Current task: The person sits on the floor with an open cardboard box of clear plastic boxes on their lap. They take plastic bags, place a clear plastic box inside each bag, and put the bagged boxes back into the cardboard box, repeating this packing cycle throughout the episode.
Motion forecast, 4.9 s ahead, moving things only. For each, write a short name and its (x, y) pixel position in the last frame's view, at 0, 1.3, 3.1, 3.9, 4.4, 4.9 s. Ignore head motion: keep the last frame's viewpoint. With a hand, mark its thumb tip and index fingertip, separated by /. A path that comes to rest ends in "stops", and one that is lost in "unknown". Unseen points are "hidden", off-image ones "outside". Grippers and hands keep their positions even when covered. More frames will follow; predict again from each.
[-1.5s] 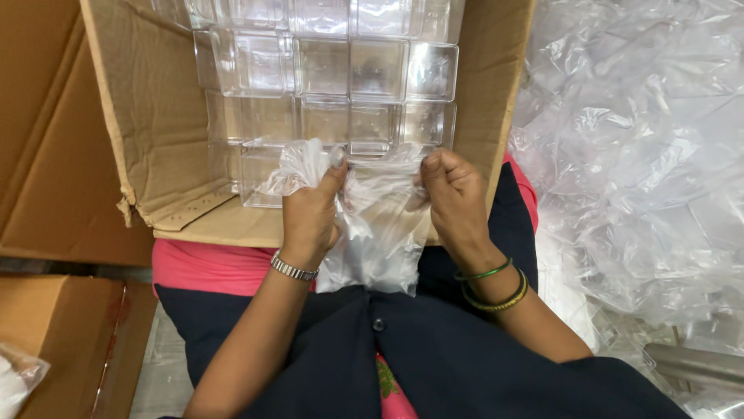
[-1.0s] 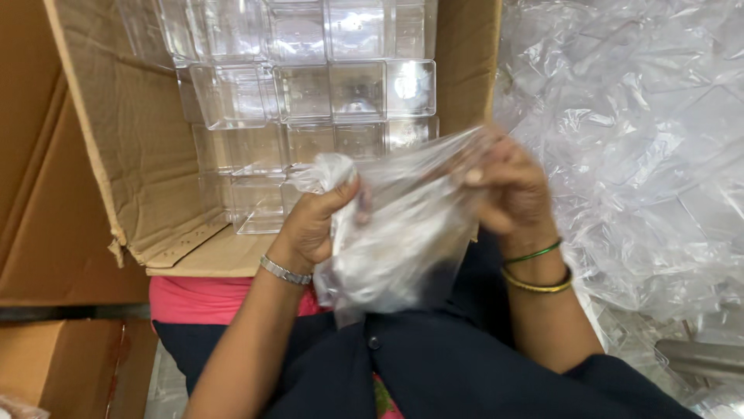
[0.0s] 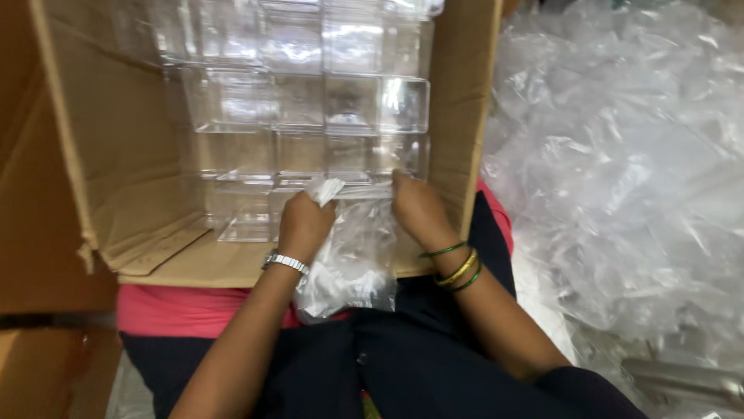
bunch of thin plastic bags: (325, 250) (307, 217) (287, 278) (303, 284) (281, 275) (300, 280)
clear plastic bag: (360, 244) (351, 219) hidden hidden hidden hidden
clear plastic box: (399, 198) (366, 181) hidden hidden hidden hidden
clear plastic box: hidden hidden (388, 161) (356, 257) (307, 216) (332, 216)
left hand: (335, 201)/(318, 204) (312, 158)/(324, 159) (315, 221)/(312, 221) (333, 221)/(355, 229) (275, 202)/(296, 193) (306, 207)/(334, 204)
right hand: (398, 184)/(395, 183) (391, 161)/(371, 147) (432, 181)/(390, 150) (340, 218)/(327, 186) (425, 204)/(424, 185) (349, 279)/(363, 229)

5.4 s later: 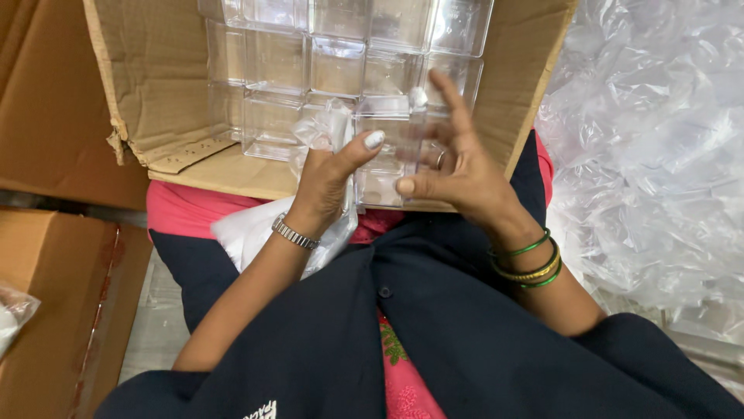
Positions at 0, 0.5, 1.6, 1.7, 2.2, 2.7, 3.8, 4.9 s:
bunch of thin plastic bags: (331, 204) (314, 211) (336, 154) (323, 155) (331, 175) (313, 151) (313, 189) (318, 152)
clear plastic box: (386, 154) (382, 164) (406, 90) (406, 90) (406, 90) (406, 90) (411, 134) outside
clear plastic bag: hidden hidden (363, 141) (365, 129) (371, 147) (389, 137) (350, 127) outside
left hand: (373, 142)/(378, 118) (375, 152)/(379, 119) (346, 102)/(340, 73) (331, 92)/(324, 76) (324, 98)/(322, 140) (346, 104)/(351, 98) (339, 106)/(342, 122) (337, 143)/(327, 128)
right hand: (401, 193)/(430, 83) (393, 219)/(410, 106) (382, 101)/(376, 90) (402, 101)/(393, 90) (400, 122)/(393, 152) (466, 146)/(465, 136) (450, 110)/(423, 100) outside

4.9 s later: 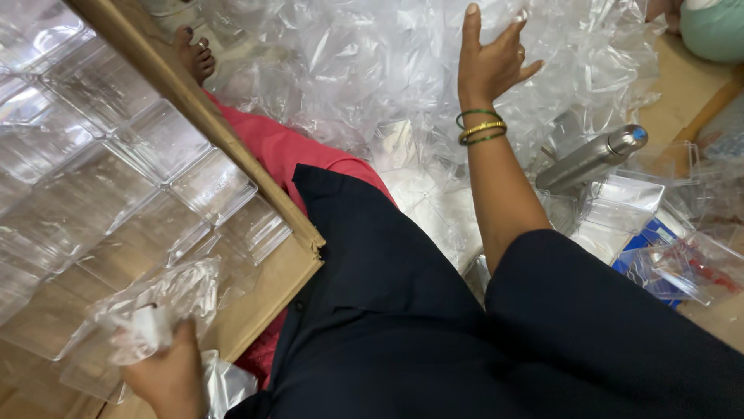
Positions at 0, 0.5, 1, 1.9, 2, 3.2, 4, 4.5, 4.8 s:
bunch of thin plastic bags: (174, 338) outside outside (147, 409) (143, 405) (173, 361) (190, 354) (197, 314) (196, 364)
clear plastic box: hidden (167, 223) (167, 223) (168, 221) (170, 221) (133, 251) (133, 251) (186, 219) (214, 246)
clear plastic bag: hidden hidden hidden hidden hidden (183, 314) (191, 268) (164, 227) (223, 243)
left hand: (183, 313)/(162, 311) outside outside (48, 384)/(57, 376) (35, 388)/(51, 377) (137, 321)/(129, 309) (144, 289)/(156, 278) (111, 251)/(118, 250) (145, 294)/(154, 287)
right hand: (469, 10)/(528, 13) (482, 20)/(511, 19) (256, 94)/(254, 77) (180, 228)/(165, 173) (184, 226)/(171, 173) (141, 277)/(138, 272) (149, 177)/(151, 180) (184, 197)/(151, 182) (208, 237)/(171, 221)

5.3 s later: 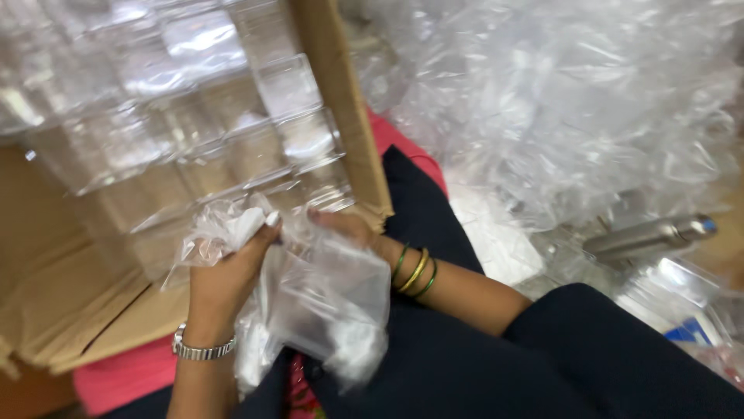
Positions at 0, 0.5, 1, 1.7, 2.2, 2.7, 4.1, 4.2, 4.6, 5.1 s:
bunch of thin plastic bags: (250, 279) (221, 271) (228, 268) (204, 307) (188, 343) (200, 342) (226, 323) (229, 324) (223, 317) (91, 399)
clear plastic box: (325, 285) (541, 113) (598, 91) hidden hidden hidden hidden hidden hidden hidden
clear plastic bag: (331, 297) (540, 116) (596, 95) hidden hidden hidden hidden hidden hidden hidden
clear plastic bag: hidden hidden hidden hidden (211, 283) (231, 282) (259, 261) (263, 257) (260, 249) (170, 323)
left hand: (269, 228)/(265, 226) (239, 231)/(219, 219) (215, 211)/(221, 205) (201, 251)/(187, 241) (148, 290)/(141, 273) (168, 280)/(163, 279) (213, 242)/(202, 249) (212, 244)/(203, 248) (190, 248)/(182, 248) (65, 335)/(53, 332)
right hand: (314, 242)/(282, 234) (555, 105)/(573, 105) (620, 84)/(630, 94) (600, 66)/(643, 73) (219, 265)/(215, 256) (242, 238)/(241, 231) (257, 232)/(235, 199) (251, 234)/(235, 201) (242, 197)/(240, 197) (244, 224)/(231, 197)

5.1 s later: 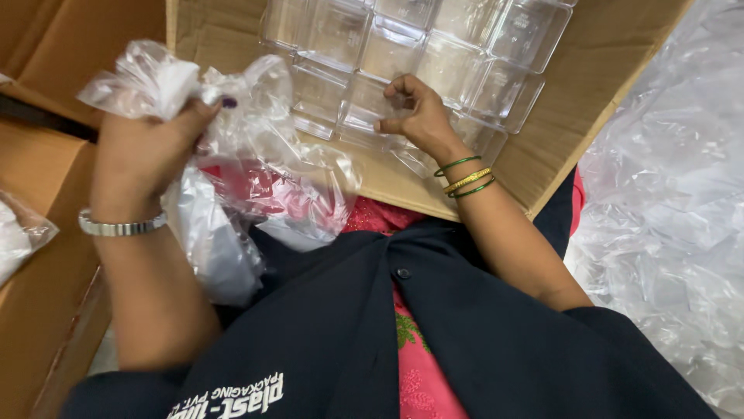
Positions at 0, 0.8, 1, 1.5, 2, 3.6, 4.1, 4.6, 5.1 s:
bunch of thin plastic bags: (198, 175) (422, 210) (468, 272) (431, 246) (379, 228) (156, 142) (188, 181) (307, 165) (315, 157)
clear plastic bag: (285, 163) (482, 188) (541, 311) (515, 312) (489, 266) hidden hidden hidden hidden
clear plastic box: (413, 140) (545, 216) (555, 216) (550, 306) (508, 265) hidden hidden hidden hidden
clear plastic box: hidden hidden hidden hidden hidden (425, 135) (411, 130) (397, 115) (348, 100)
left hand: (213, 108)/(205, 98) (475, 231)/(485, 223) (497, 318)/(510, 308) (517, 250)/(520, 238) (464, 200)/(448, 218) (142, 88)/(102, 44) (215, 120)/(204, 108) (348, 95)/(368, 114) (283, 72)/(339, 86)
right hand: (379, 124)/(388, 93) (600, 212)/(583, 192) (589, 220)/(573, 198) (604, 278)/(542, 262) (554, 241)/(556, 224) unknown

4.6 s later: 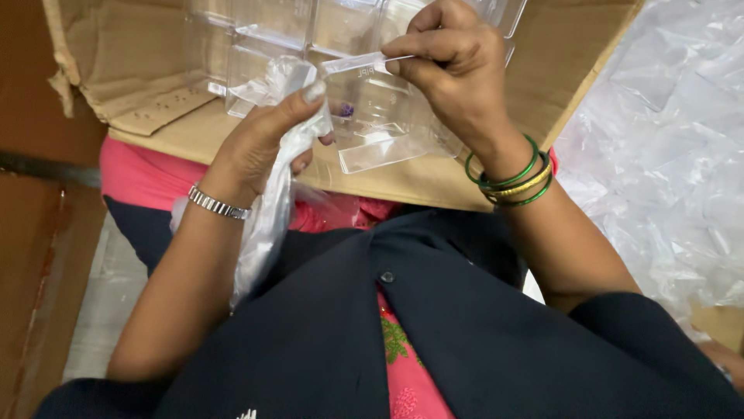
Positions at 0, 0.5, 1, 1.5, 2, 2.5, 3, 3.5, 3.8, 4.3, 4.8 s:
bunch of thin plastic bags: (273, 175) (281, 162) (273, 174) (321, 197) (328, 211) (334, 205) (334, 140) (398, 134) (410, 166) (396, 179) (369, 184)
clear plastic box: (372, 113) (311, 95) (305, 91) (387, 135) (423, 153) (427, 175) (539, 211) (488, 248) (523, 272) stops
clear plastic bag: hidden hidden hidden hidden hidden hidden hidden hidden hidden (452, 150) (442, 179)
left hand: (311, 91)/(335, 106) (227, 66)/(297, 75) (237, 58)/(300, 71) (367, 126)/(380, 127) (398, 159)/(399, 115) (404, 173)/(409, 139) (389, 86)/(356, 72) (425, 51)/(452, 51) (485, 141)/(480, 132) (444, 159)/(438, 120) (420, 169)/(432, 142)
right hand: (391, 63)/(390, 52) (385, 126)/(399, 105) (390, 106)/(394, 98) (413, 171)/(420, 120) (427, 209)/(471, 74) (426, 240)/(465, 104) (529, 259)/(592, 168) (462, 282)/(512, 204) (489, 229)/(538, 167) (471, 164)/(487, 112) (470, 173)/(462, 162)

